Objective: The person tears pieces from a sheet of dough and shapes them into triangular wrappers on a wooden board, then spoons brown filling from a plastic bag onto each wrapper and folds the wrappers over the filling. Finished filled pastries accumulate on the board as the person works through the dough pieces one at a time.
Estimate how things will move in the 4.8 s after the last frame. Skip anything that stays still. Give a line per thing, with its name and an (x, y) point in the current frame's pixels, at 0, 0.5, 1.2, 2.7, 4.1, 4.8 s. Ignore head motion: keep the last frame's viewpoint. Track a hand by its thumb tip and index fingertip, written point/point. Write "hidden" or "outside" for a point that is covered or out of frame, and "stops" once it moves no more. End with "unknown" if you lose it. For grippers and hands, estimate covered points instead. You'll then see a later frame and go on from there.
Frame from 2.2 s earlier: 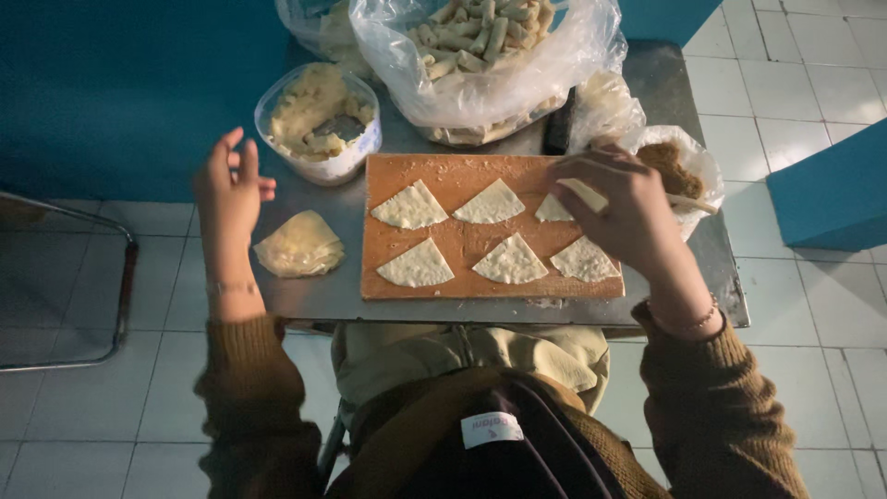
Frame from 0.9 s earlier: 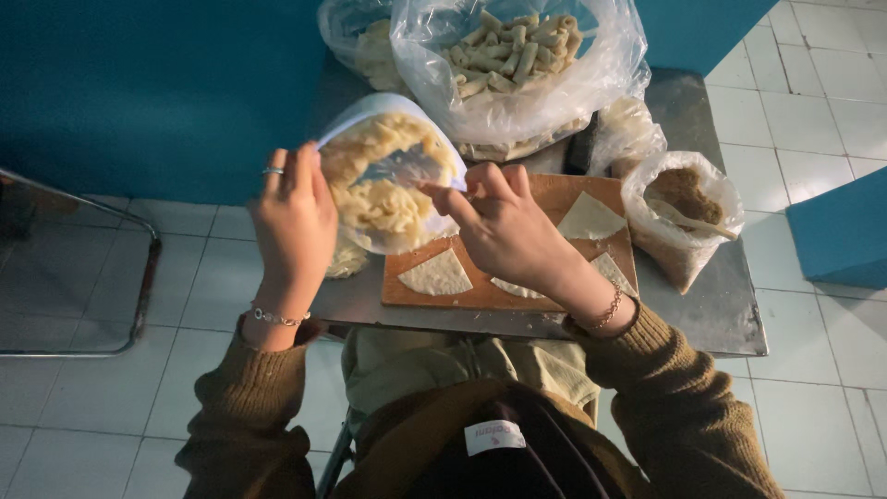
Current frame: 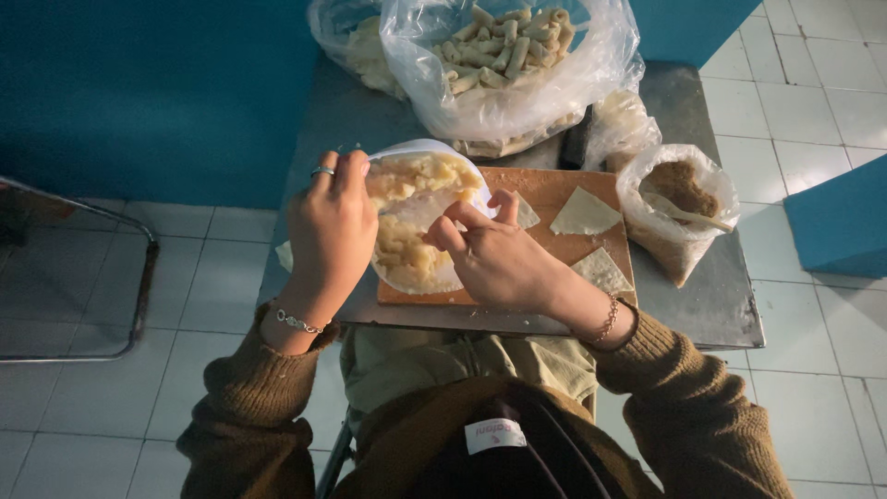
plastic tub of pale yellow paste: (419, 213) (391, 201) (342, 132) stops
left hand: (361, 178)/(362, 163) (321, 164)/(323, 157) (288, 90)/(289, 94) (427, 306)/(431, 281) (515, 315)/(516, 286) (526, 315)/(529, 276)
right hand: (460, 251)/(432, 235) (497, 223)/(483, 183) (483, 249)/(482, 187) (468, 307)/(438, 279) (567, 294)/(537, 252) (553, 296)/(535, 284)

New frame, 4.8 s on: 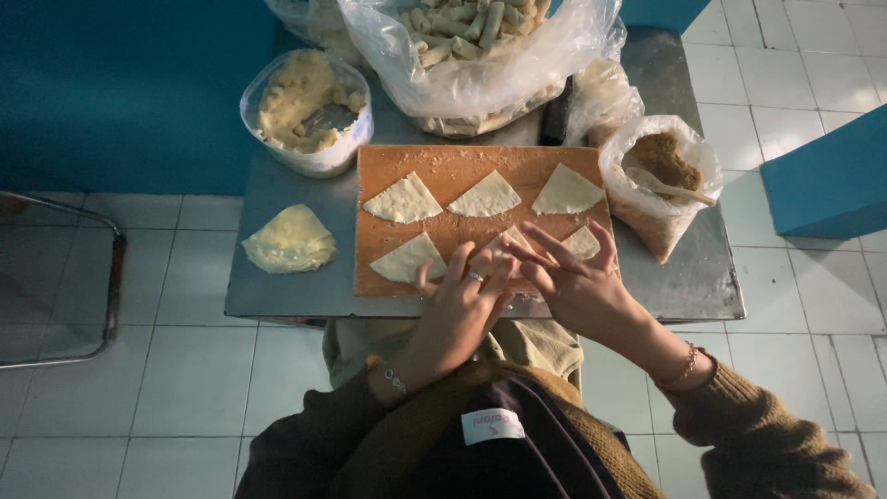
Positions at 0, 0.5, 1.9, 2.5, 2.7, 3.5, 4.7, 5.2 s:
left hand: (510, 296)/(512, 256) (510, 298)/(511, 265) (564, 294)/(568, 260) (567, 298)/(571, 260) (570, 294)/(575, 263) (536, 236)/(548, 203) (540, 233)/(538, 200) (486, 231)/(496, 204)
right hand: (537, 275)/(519, 264) (537, 270)/(530, 253) (613, 275)/(587, 252) (606, 268)/(595, 249) (629, 234)/(615, 205) (590, 209)/(563, 169) (593, 182)/(573, 136) (529, 207)/(497, 163)

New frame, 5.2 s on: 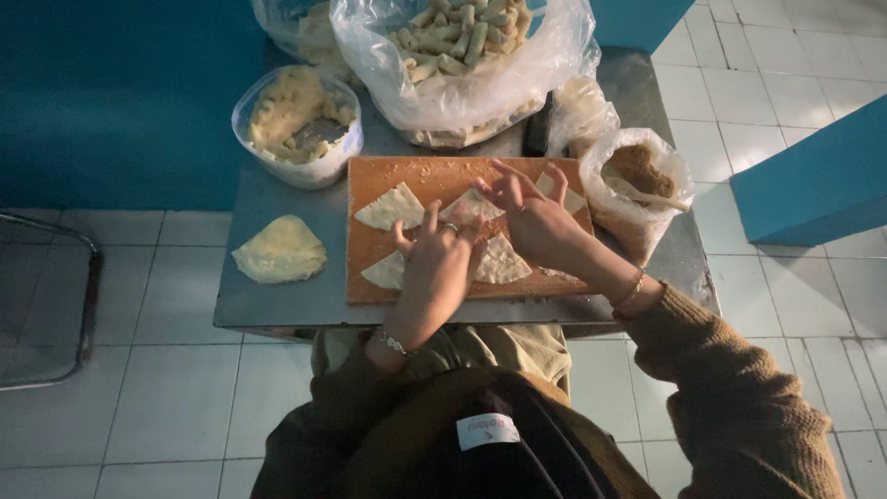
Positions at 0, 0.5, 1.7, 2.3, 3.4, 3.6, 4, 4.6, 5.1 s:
left hand: (473, 241)/(482, 215) (480, 237)/(479, 217) (399, 243)/(400, 226) (404, 242)/(405, 233) (402, 237)/(405, 224) (404, 238)/(404, 231) (403, 239)/(407, 226) (402, 241)/(414, 211) (402, 239)/(406, 223)
right hand: (514, 218)/(482, 175) (514, 218)/(484, 196) (439, 200)/(408, 147) (430, 223)/(401, 168) (449, 195)/(404, 165) (447, 215)/(396, 191) (441, 201)/(393, 167) (365, 182)/(312, 132) (378, 181)/(345, 122)

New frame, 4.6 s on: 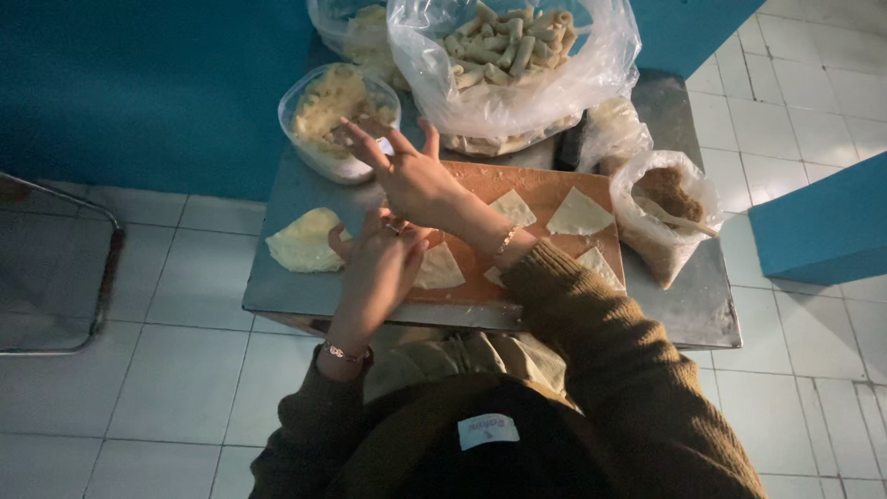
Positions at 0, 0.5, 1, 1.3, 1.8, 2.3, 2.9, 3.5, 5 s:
small pale spoon: (674, 219) (674, 219) (674, 219) (674, 219) (674, 219) (662, 207) (658, 198) (651, 208) (651, 208)
left hand: (423, 243)/(438, 215) (424, 242)/(429, 226) (383, 230)/(390, 198) (382, 240)/(381, 199) (361, 232)/(377, 206) (364, 229)/(380, 207) (367, 224)/(383, 220) (387, 232)/(334, 171) (414, 227)/(402, 180)
right hand: (391, 183)/(346, 129) (404, 182)/(378, 122) (606, 256)/(616, 232) (631, 272)/(656, 259) (682, 222)/(686, 238) (670, 211)/(679, 217) (672, 201)/(672, 210) (720, 191)/(766, 165) (681, 197)/(691, 189)

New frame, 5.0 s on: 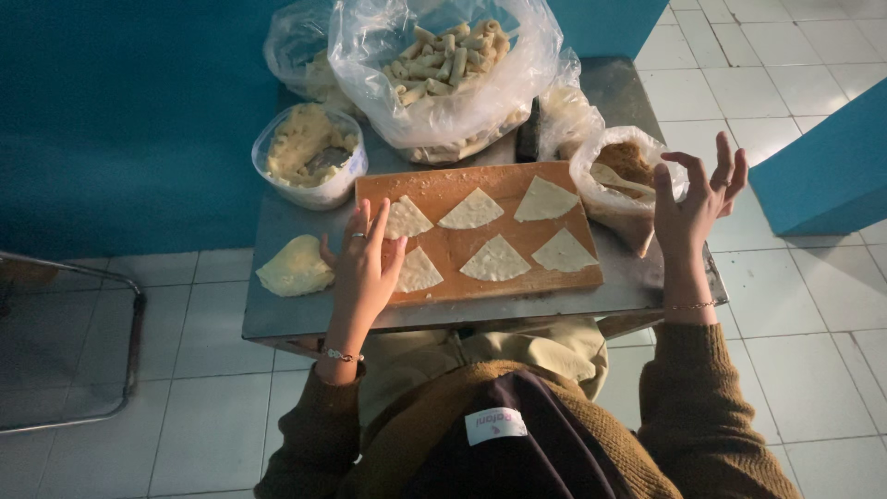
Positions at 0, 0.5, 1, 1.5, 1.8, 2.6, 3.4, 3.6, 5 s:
right hand: (656, 169)/(664, 160) (657, 170)/(667, 159) (660, 168)/(667, 177) (660, 172)/(667, 174) (659, 172)/(666, 175) (661, 170)/(670, 170) (658, 168)/(668, 186) (648, 178)/(662, 188) (627, 208)/(645, 199)

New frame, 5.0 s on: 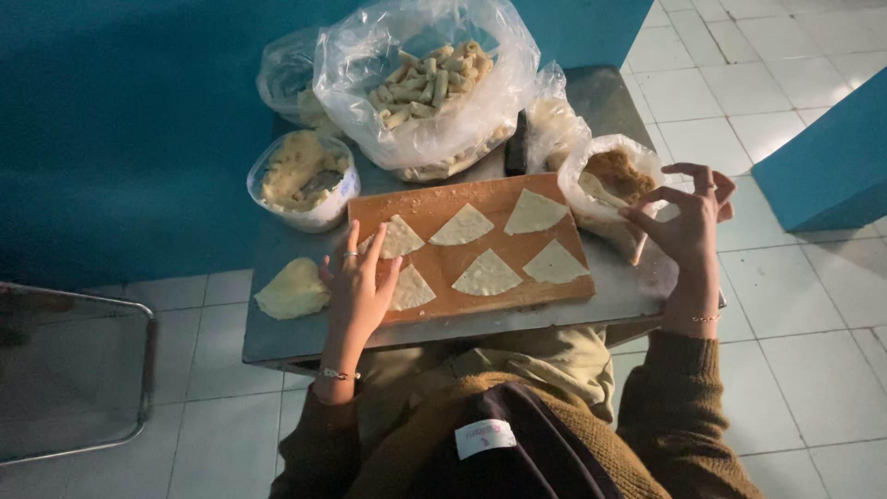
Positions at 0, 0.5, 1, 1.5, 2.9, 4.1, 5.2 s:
small pale spoon: (610, 200) (608, 198) (609, 199) (609, 199) (607, 197) (619, 166) (647, 184)
right hand: (624, 214)/(642, 204) (622, 218)/(640, 202) (620, 220)/(639, 205) (621, 222)/(638, 204) (620, 222)/(637, 206) (629, 167)/(636, 176) (675, 195)/(684, 210)

